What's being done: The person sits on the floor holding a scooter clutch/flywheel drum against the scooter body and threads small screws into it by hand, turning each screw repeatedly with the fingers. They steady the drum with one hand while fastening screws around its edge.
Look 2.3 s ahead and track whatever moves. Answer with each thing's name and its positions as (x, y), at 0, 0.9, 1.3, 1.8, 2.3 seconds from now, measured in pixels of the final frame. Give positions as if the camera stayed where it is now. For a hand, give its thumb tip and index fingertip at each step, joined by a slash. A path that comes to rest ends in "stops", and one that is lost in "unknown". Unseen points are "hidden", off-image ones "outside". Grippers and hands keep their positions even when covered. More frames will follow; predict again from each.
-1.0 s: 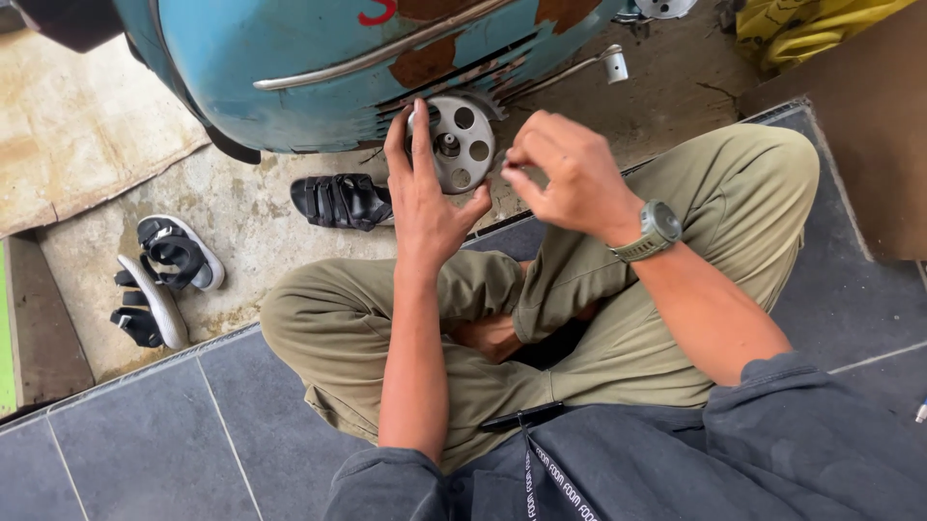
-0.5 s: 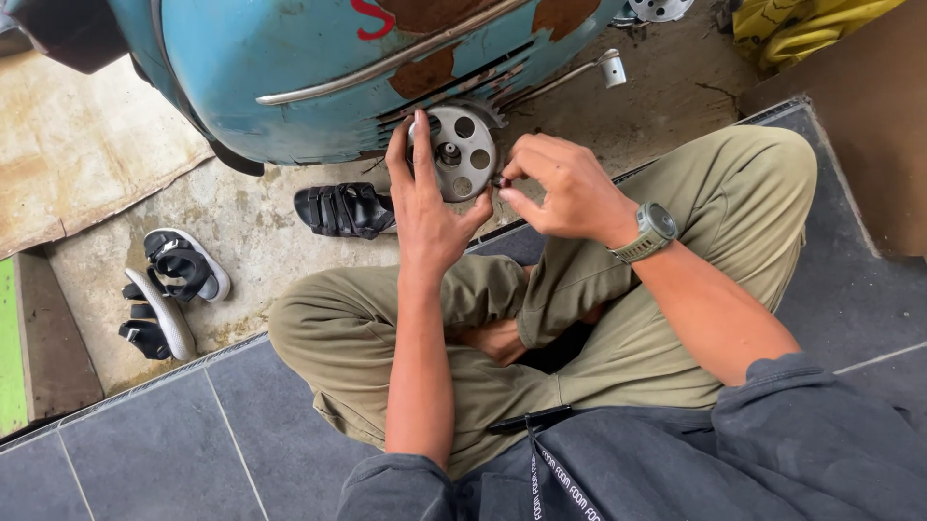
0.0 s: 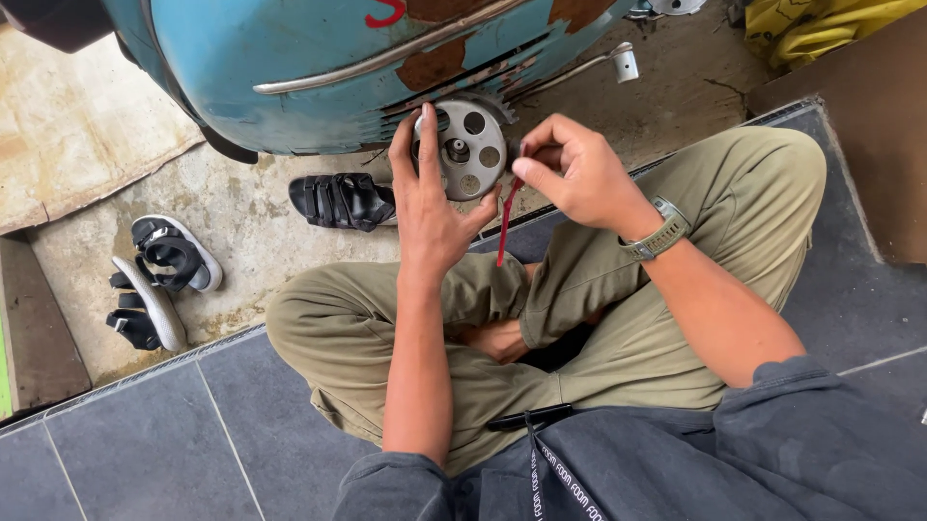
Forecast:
small black tool with red strap: (516, 181) (522, 183) (522, 186) (528, 206) (518, 153)
left hand: (497, 189)/(429, 107) (499, 189)/(427, 105) (497, 191)/(431, 104) (486, 201)/(442, 106) (490, 200)/(463, 114)
right hand: (524, 171)/(527, 154) (521, 174)/(525, 161) (519, 179)/(524, 164) (526, 195)/(525, 183) (522, 160)/(521, 144)

